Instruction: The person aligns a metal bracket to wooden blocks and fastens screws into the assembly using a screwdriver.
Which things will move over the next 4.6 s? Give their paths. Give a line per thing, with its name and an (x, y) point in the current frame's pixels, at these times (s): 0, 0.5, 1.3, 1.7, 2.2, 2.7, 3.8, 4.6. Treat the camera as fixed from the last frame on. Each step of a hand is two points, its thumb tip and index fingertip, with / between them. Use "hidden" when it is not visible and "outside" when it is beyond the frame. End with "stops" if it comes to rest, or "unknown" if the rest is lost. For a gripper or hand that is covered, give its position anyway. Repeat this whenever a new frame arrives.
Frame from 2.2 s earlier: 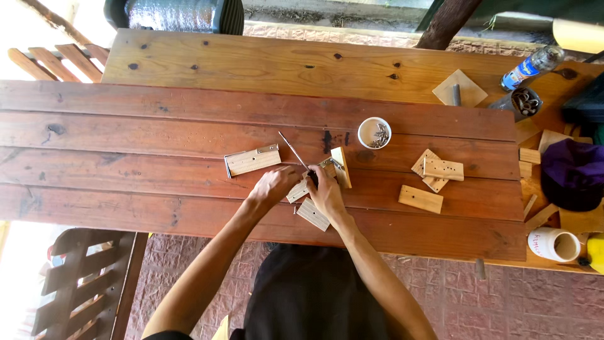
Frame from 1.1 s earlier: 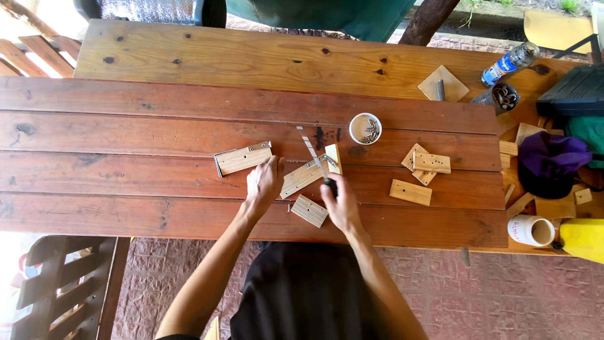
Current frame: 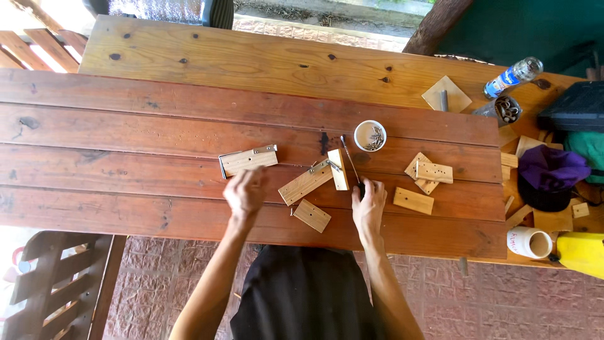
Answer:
wooden block with one metal bracket: (249, 161) (250, 160) (254, 163) (261, 168) (261, 169) (265, 171) (250, 167) (258, 161)
metal L-shaped bracket: (222, 160) (225, 162) (226, 160) (206, 157) (207, 154) (203, 158) stops
left hand: (270, 173)/(265, 169) (237, 175)/(228, 152) (232, 184)/(224, 158) (215, 180)/(204, 155) (220, 176)/(227, 159) (245, 181)/(247, 167) (234, 174)/(235, 160) (245, 163)/(240, 147)
right hand: (356, 189)/(361, 179) (343, 173)/(343, 164) (276, 151)/(275, 144) (286, 153)/(286, 147) (283, 161)/(281, 152) (295, 177)/(297, 161) (335, 164)/(343, 161) (340, 175)/(347, 162)

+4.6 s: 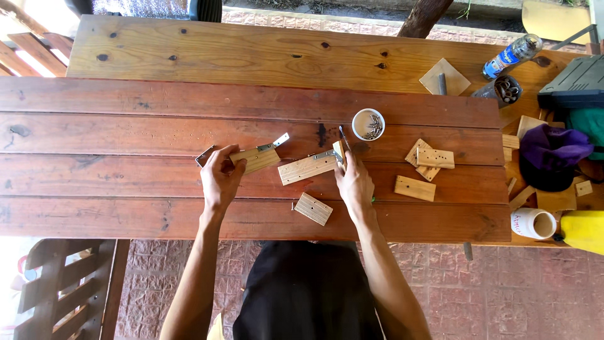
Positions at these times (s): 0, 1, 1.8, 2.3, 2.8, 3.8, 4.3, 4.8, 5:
wooden block with one metal bracket: (255, 159) (250, 166) (247, 170) (265, 173) (277, 169) (277, 176) (280, 181) stops
left hand: (242, 162)/(235, 146) (238, 170)/(230, 155) (238, 168)/(235, 153) (263, 164)/(265, 151) (286, 162)/(281, 145) (284, 192)/(275, 155) (284, 193)/(278, 160) stops
right hand: (339, 168)/(345, 154) (338, 156)/(336, 147) (336, 157)/(346, 149) (337, 180)/(340, 177) (299, 179)/(294, 169) (307, 158)/(305, 158) (308, 153)/(303, 153) (283, 168)/(283, 166) (285, 168)/(285, 165)

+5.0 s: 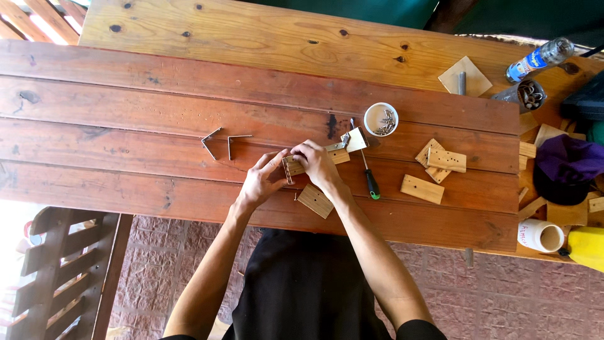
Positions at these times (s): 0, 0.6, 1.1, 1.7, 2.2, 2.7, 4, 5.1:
small metal screw: (295, 195) (295, 195) (295, 195) (295, 195) (295, 195) (295, 195) (310, 173) (305, 153)
left hand: (289, 182)/(287, 148) (285, 186)/(285, 145) (290, 182)/(286, 154) (291, 182)/(289, 152) (292, 182)/(290, 152) (291, 183)/(289, 152) (287, 183)/(295, 160) (273, 180)/(283, 149)
right hand: (292, 157)/(293, 154) (292, 163)/(294, 160) (290, 162)/(295, 156) (292, 160)/(295, 157) (301, 158)/(297, 160) (306, 170)/(305, 151) (306, 180)/(312, 176) (303, 157)/(302, 153)

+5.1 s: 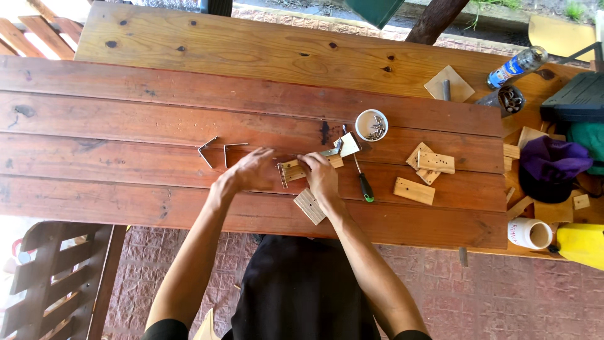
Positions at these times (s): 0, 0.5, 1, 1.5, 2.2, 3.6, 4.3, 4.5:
screwdriver with black and green handle: (357, 163) (357, 163) (357, 163) (356, 164) (351, 154) (331, 148) (324, 146) (313, 152)
left hand: (269, 186)/(277, 157) (297, 162)/(300, 157) (296, 165)/(303, 159) stops
right hand: (298, 164)/(297, 160) (298, 165)/(299, 162) (299, 167)/(304, 163) (350, 173)/(356, 172) (374, 173)/(370, 159) (346, 147)/(341, 147) (339, 143)/(338, 147) (322, 150)/(325, 154)

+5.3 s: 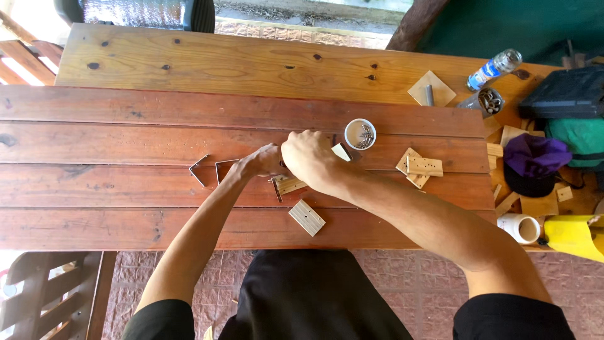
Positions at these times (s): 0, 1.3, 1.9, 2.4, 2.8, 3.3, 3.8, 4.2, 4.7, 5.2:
two wooden blocks joined by a bracket: (297, 182) (295, 185) (299, 182) (303, 182) (298, 186) (293, 185) (309, 178) (309, 180) (298, 183) (309, 179)
right hand: (290, 162)/(300, 160) (299, 154)/(300, 156) (308, 155)/(308, 160) (304, 156)/(307, 159) (295, 152)/(297, 158) (297, 157)/(297, 163) (308, 157)/(308, 164) (308, 164)/(309, 163) stops

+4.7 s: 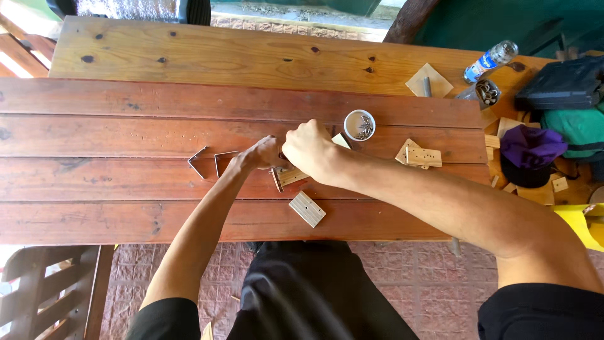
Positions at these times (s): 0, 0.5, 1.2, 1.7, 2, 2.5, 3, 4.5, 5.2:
two wooden blocks joined by a bracket: (297, 174) (308, 169) (308, 171) (312, 168) (305, 172) (306, 169) (306, 172) (309, 168) (313, 169)
right hand: (307, 153)/(306, 156) (306, 152)/(309, 155) (301, 168)/(306, 153) (305, 157)/(312, 156) (313, 151)/(315, 153) (304, 153)/(305, 153) (307, 159)/(305, 154) (312, 155)/(317, 159) (304, 162)/(313, 153)

